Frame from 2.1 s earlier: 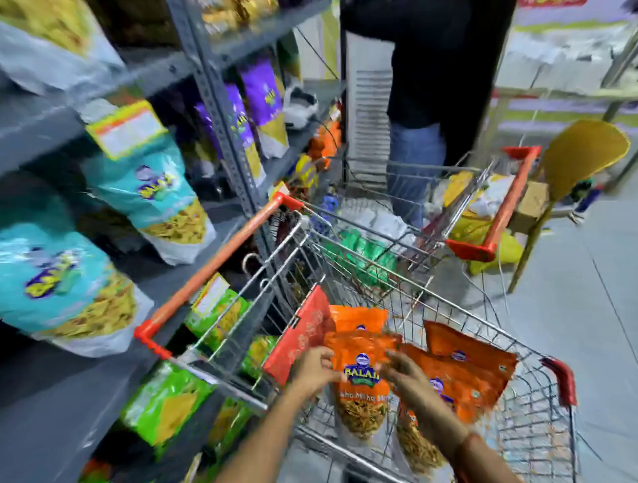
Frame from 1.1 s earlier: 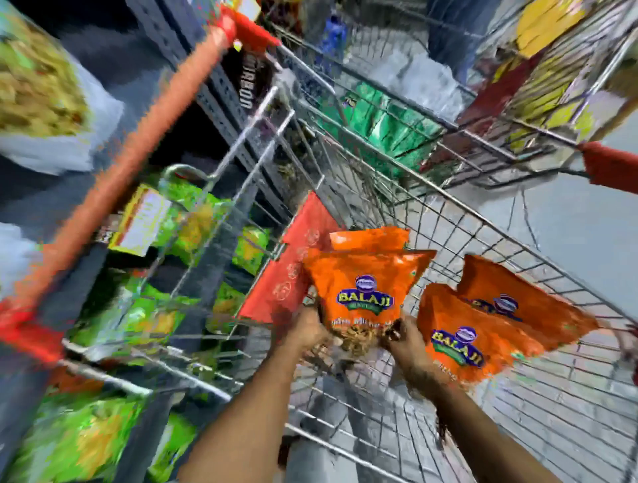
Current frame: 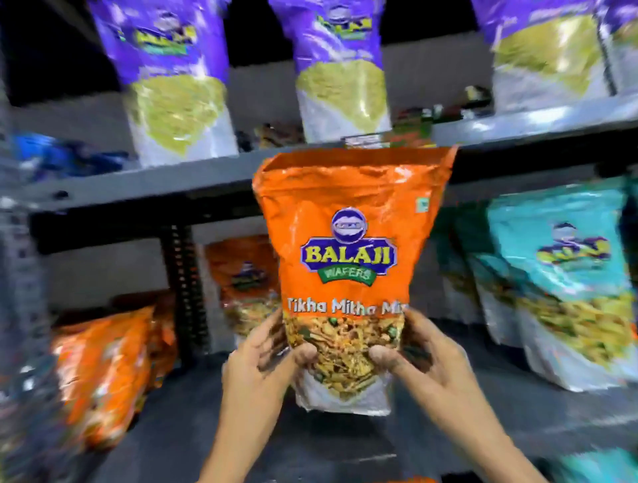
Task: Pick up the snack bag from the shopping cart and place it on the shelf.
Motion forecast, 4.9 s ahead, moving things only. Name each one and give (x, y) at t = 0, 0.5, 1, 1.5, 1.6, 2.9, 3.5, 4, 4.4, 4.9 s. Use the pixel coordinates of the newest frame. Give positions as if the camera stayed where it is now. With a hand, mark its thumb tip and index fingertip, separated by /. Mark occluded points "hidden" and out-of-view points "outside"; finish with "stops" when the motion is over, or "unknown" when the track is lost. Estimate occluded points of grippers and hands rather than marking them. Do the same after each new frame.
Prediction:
orange Balaji snack bag: (347, 279) (217, 313) (209, 317) stops
orange Balaji snack bag: hidden hidden hidden hidden hidden hidden hidden outside (438, 276) (376, 292)
left hand: (309, 361)/(290, 320) (207, 353)/(193, 333) (201, 345)/(189, 335) (319, 299)/(302, 278) (379, 302)/(361, 279) unknown
right hand: (365, 353)/(368, 312) (240, 340)/(244, 315) (232, 342)/(236, 319) (345, 293)/(372, 260) (411, 297)/(441, 263) unknown

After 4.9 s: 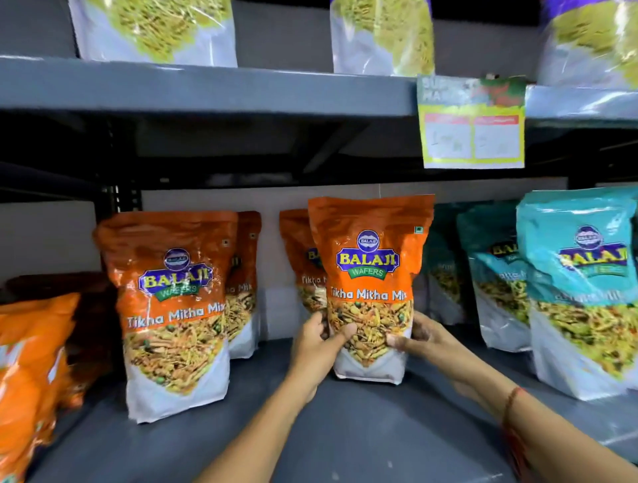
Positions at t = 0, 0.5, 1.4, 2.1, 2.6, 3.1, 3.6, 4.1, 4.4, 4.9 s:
orange Balaji snack bag: hidden hidden hidden hidden outside outside outside (388, 296) (299, 312) (286, 320)
left hand: (357, 326)/(347, 314) (361, 324)/(345, 319) outside unknown
right hand: (386, 340)/(382, 317) (384, 336)/(381, 314) outside unknown

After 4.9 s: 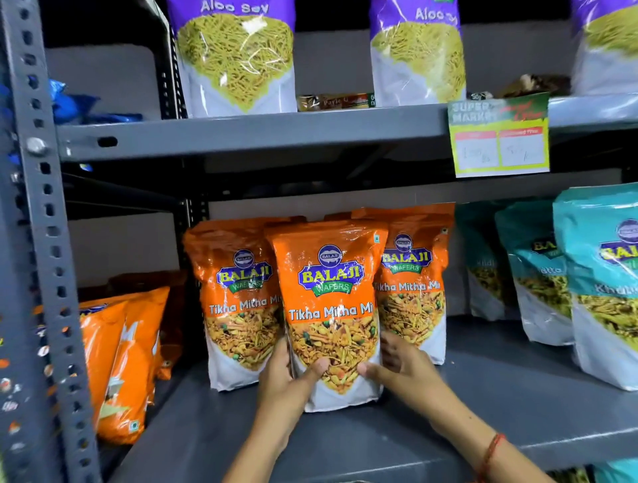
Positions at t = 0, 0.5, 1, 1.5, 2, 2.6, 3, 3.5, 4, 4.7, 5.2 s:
orange Balaji snack bag: hidden hidden hidden hidden hidden hidden outside (504, 303) (502, 298) (521, 299) (521, 299)
left hand: (328, 362)/(310, 331) (448, 328)/(400, 279) unknown
right hand: (357, 368)/(359, 339) (503, 324)/(515, 281) unknown

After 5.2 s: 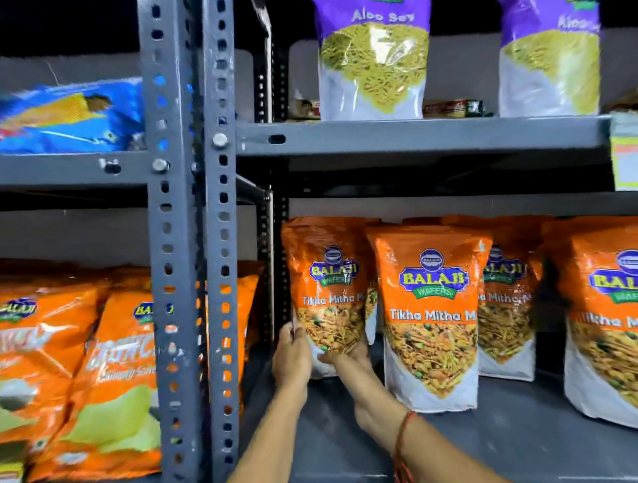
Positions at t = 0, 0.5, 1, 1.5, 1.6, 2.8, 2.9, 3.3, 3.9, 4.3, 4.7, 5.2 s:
orange Balaji snack bag: (329, 296) (343, 296) (343, 296) (368, 294) stops
orange Balaji snack bag: (506, 297) (506, 297) (506, 297) (506, 297) (506, 297) (506, 297) (506, 297) (506, 297) (506, 295) (499, 295) (481, 295) (496, 295)
orange Balaji snack bag: (431, 317) (431, 317) (431, 317) (426, 321) (427, 322) (352, 331) (353, 331) (354, 330) (360, 328) stops
left hand: (297, 326)/(296, 322) (309, 323)/(314, 321) (315, 319)/(309, 313) (440, 377)/(404, 334) (444, 378)/(402, 334) (361, 392)/(331, 344) (362, 393)/(333, 345) (364, 399)/(333, 348) (504, 326)/(477, 293) (491, 342)/(460, 322) (465, 339)/(426, 319) (469, 340)/(430, 317)
right hand: (320, 360)/(338, 332) (320, 361)/(335, 338) (317, 371)/(351, 321) (462, 360)/(480, 312) (459, 385)/(459, 332) (374, 411)/(380, 355) (375, 412)/(380, 355) (379, 411)/(386, 346) (505, 328)/(530, 294) (501, 339)/(510, 317) (480, 341)/(492, 309) (480, 340)/(497, 309)

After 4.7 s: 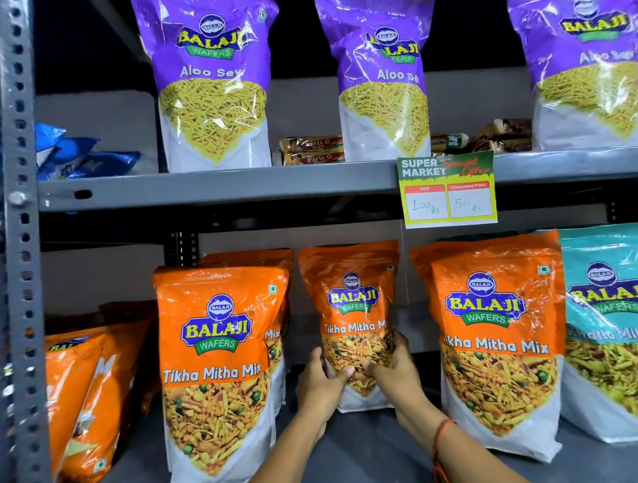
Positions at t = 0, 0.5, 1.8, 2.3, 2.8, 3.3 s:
orange Balaji snack bag: (354, 325) (359, 325) (324, 342) stops
orange Balaji snack bag: (495, 344) (495, 344) (484, 336) (390, 340) (368, 348) (368, 349)
left hand: (354, 368)/(325, 349) (357, 369)/(328, 347) (490, 398)/(457, 373) (402, 403)/(364, 378) (378, 410)/(339, 384) (377, 415)/(339, 383)
right hand: (366, 369)/(382, 334) (369, 368)/(389, 334) (516, 421)/(535, 388) (429, 426)/(429, 384) (402, 428)/(407, 386) (399, 426)/(410, 382)

